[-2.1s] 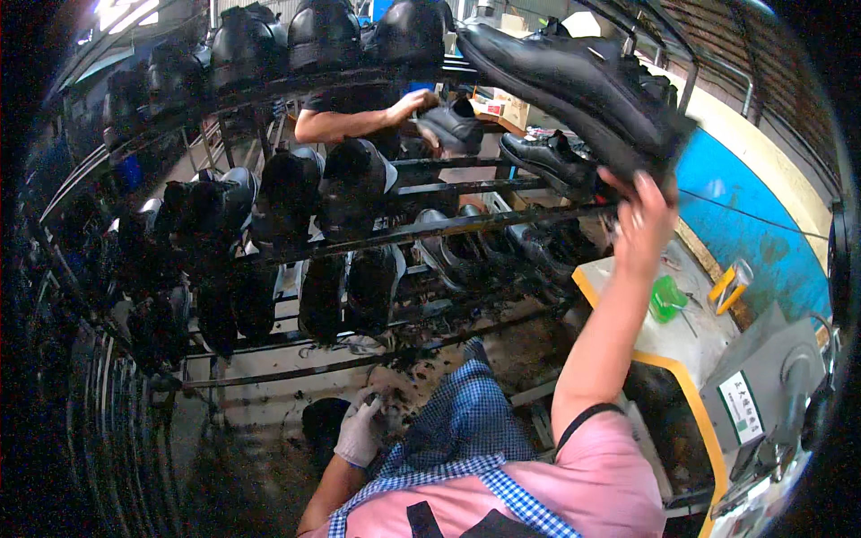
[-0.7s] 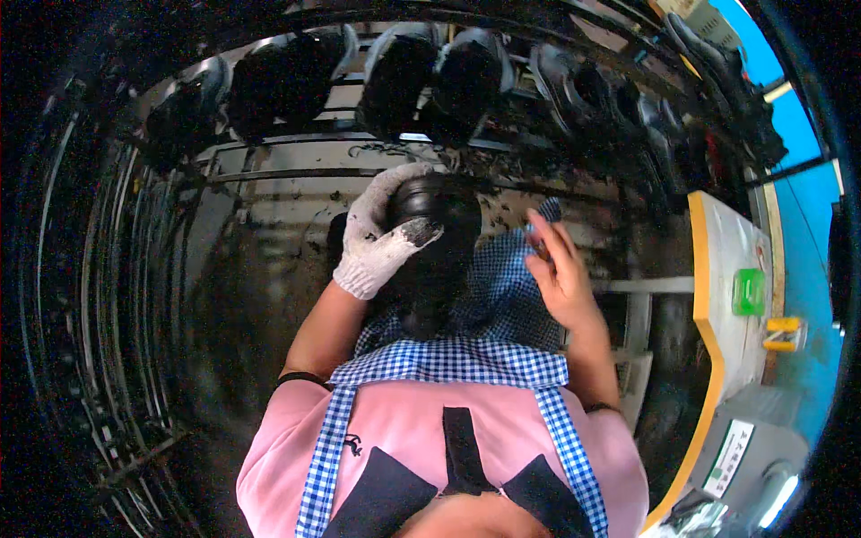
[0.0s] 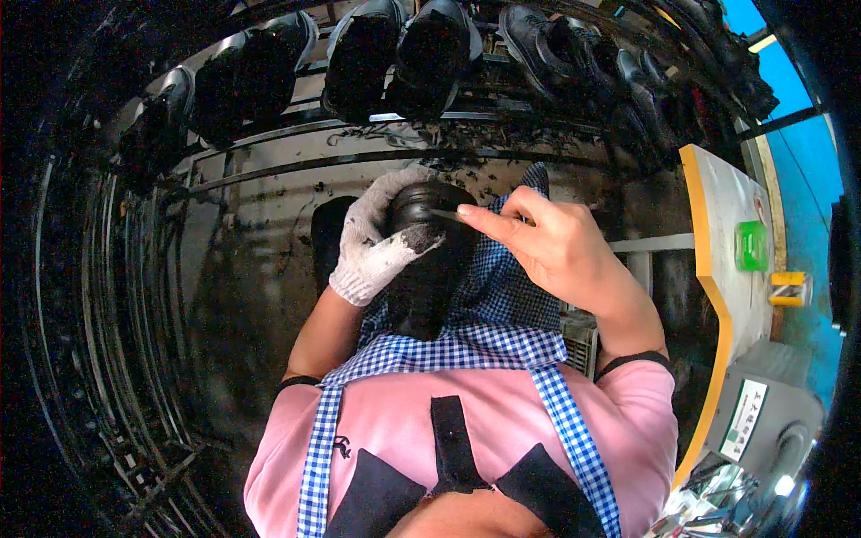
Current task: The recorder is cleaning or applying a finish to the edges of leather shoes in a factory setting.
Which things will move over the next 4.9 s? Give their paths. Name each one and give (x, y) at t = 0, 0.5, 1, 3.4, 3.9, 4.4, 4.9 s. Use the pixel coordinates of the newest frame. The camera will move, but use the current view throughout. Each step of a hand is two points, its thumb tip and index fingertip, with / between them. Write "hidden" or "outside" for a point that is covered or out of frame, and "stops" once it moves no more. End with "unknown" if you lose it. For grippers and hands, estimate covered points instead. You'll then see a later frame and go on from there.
black leather shoe: (428, 256) (431, 256) (433, 254) (455, 181) (535, 149) hidden hidden
small trimming knife: (451, 215) (454, 212) (459, 214) (548, 182) (588, 53) outside hidden
left hand: (436, 240)/(420, 178) (441, 246)/(424, 181) (447, 247)/(429, 182) (372, 213)/(373, 192) (347, 189)/(348, 168) (420, 230)/(428, 203) (400, 230)/(408, 208)
right hand: (507, 234)/(469, 212) (513, 231)/(470, 209) (517, 234)/(475, 211) (481, 225)/(531, 147) (635, 236)/(650, 171) unknown

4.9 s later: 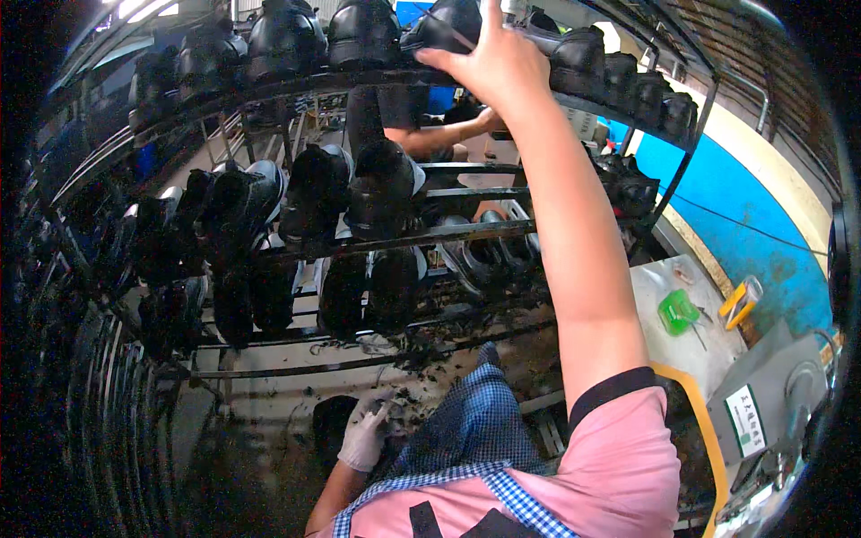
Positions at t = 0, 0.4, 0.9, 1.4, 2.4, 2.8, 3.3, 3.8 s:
black leather shoe: (447, 32) (510, 56) (410, 372) (408, 389) (416, 369) (519, 51) (490, 23) (490, 23)
small trimming knife: (460, 39) hidden hidden hidden (547, 360) (506, 245) (395, 28) hidden
left hand: (390, 414)/(393, 398) (400, 409)/(402, 392) (354, 352)/(340, 334) (374, 380)/(342, 349) (304, 353)/(331, 331) (363, 392)/(367, 366) (364, 398)/(363, 379) (362, 401)/(369, 398)
right hand: (420, 51)/outside (551, 96)/(560, 88) (476, 429)/(482, 369) (473, 404)/(467, 381) (496, 402)/(471, 393) (543, 95)/(568, 84) (363, 68)/outside (369, 59)/(424, 39)

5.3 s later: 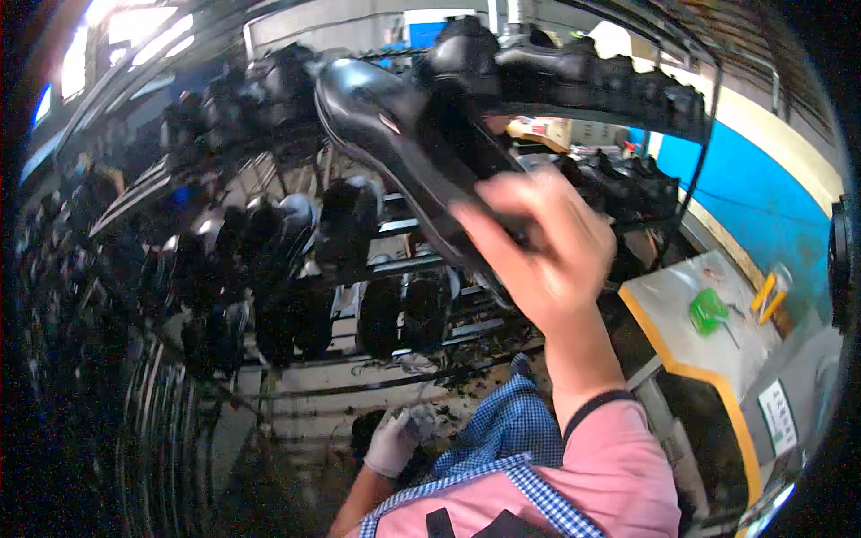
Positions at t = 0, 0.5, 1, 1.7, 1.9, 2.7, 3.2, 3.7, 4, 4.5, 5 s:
black leather shoe: (420, 159) (400, 398) (416, 431) (383, 419) (389, 425) (430, 386) (411, 322) (383, 74) (357, 78) (357, 78) hidden
black leather shoe: (287, 85) (287, 85) (287, 85) (287, 85) (287, 85) (287, 85) (287, 85) (287, 85) (287, 85) (293, 89) (354, 363)
small trimming knife: hidden hidden (445, 392) hidden hidden (509, 367) (496, 247) (458, 63) (462, 106) hidden hidden
left hand: (405, 412)/(414, 400) (378, 381)/(347, 356) (410, 417)/(389, 378) (303, 399)/(323, 377) (303, 402)/(329, 378) (364, 416)/(361, 401) (406, 419)/(384, 373) (417, 401)/(407, 364) (402, 399)/(400, 373) (399, 406)/(399, 385) (307, 387)/(313, 362)
right hand: (473, 212)/(500, 199) (484, 438)/(489, 428) (465, 401)/(446, 386) (476, 459)/(470, 411) (485, 435)/(473, 415) (474, 400)/(480, 354) (421, 425)/(446, 364) (421, 82)/(415, 89) (393, 104)/(422, 85) (271, 80)/(289, 36) (448, 424)/(446, 413)

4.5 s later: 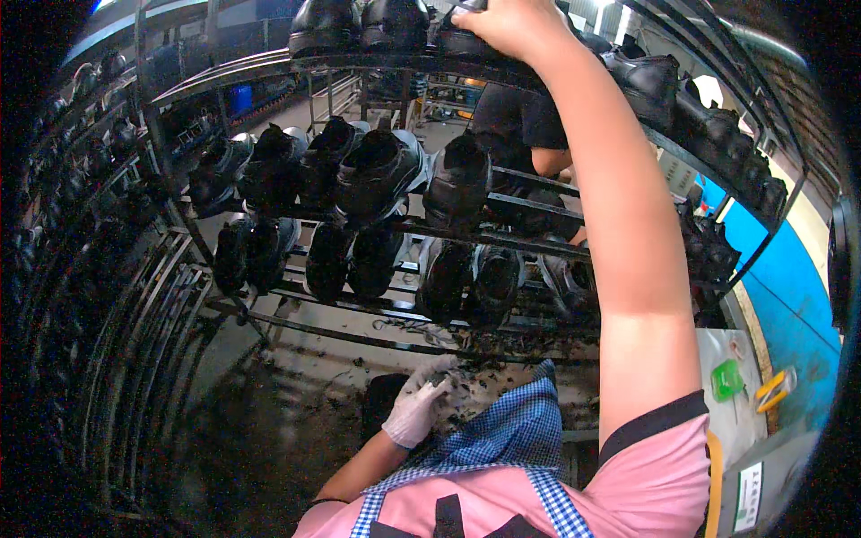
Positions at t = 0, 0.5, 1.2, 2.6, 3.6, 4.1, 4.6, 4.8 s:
black leather shoe: (465, 31) (417, 327) (438, 377) (469, 421) (445, 391) (443, 395) (456, 416) (460, 414)
small trimming knife: hidden hidden hidden (511, 383) (540, 400) (552, 407) (560, 426) hidden
left hand: (448, 383)/(452, 362) (363, 340)/(372, 314) (427, 370)/(401, 333) (481, 406)/(470, 368) (359, 344)/(383, 333) (360, 368)/(353, 338) (374, 383)/(357, 351) (382, 388)/(395, 373)
right hand: (465, 11)/outside (505, 414)/(513, 404) (492, 446)/(491, 436) (541, 389)/(517, 381) (502, 438)/(507, 380) (521, 433)/(520, 379) (518, 452)/(521, 392) (506, 449)/(515, 375)

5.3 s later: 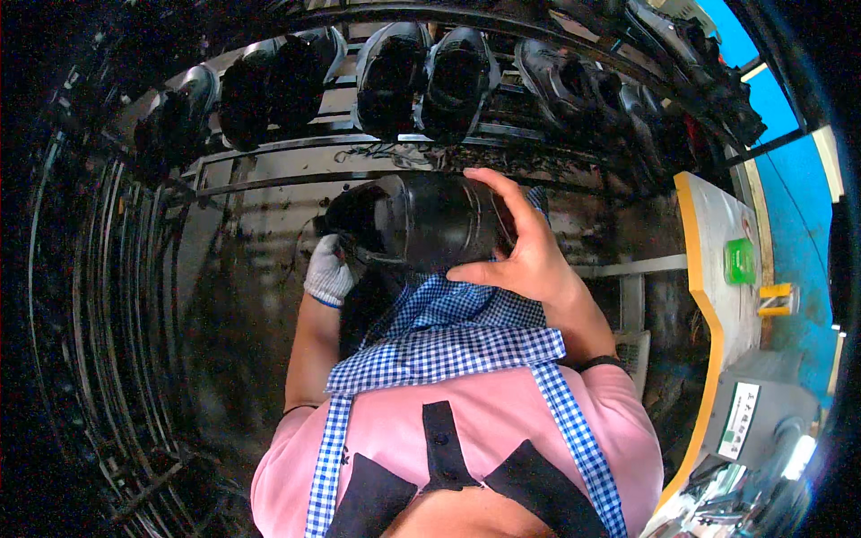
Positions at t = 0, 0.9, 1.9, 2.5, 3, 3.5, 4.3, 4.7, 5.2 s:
black leather shoe: (417, 222) (421, 224) (405, 223) (391, 200) outside hidden hidden hidden hidden
small trimming knife: hidden (466, 201) (514, 207) (499, 197) (447, 61) outside outside (274, 29) (336, 98)
left hand: (332, 223)/(357, 209) (365, 229)/(368, 209) (443, 269)/(446, 237) (435, 313)/(435, 302) (334, 286)/(303, 264) (203, 83)/(194, 36) unknown
right hand: (453, 279)/(471, 172) (441, 260)/(452, 170) (488, 232)/(481, 201) (478, 253)/(450, 229) (531, 63)/(433, 31) unknown

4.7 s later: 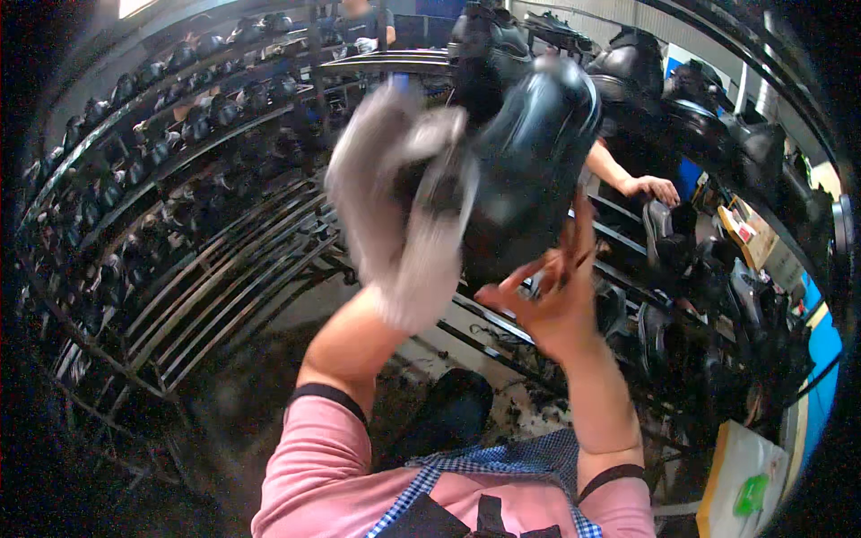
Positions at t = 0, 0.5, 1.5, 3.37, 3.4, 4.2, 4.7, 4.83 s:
black leather shoe: (525, 172) (440, 349) (463, 359) (550, 49) (554, 45) (564, 71) hidden hidden
black leather shoe: (482, 47) (482, 47) (482, 47) (482, 47) (482, 47) (486, 233) (488, 356) (489, 364)
small trimming knife: (558, 269) (552, 307) (542, 355) (534, 136) (531, 133) hidden hidden hidden
left hand: (449, 180)/(399, 123) (404, 366)/(424, 342) (472, 386)/(480, 361) (461, 79)/(453, 46) (463, 61)/(460, 32) (487, 353)/(493, 327) (473, 330)/(457, 285) (481, 341)/(461, 295)
right hand: (489, 291)/(561, 191) (455, 366)/(463, 320) (511, 375)/(512, 343) (587, 69)/(533, 73) (583, 61)/(537, 66) (518, 303)/(484, 287) (537, 384)/(501, 379) (532, 391)/(494, 389)

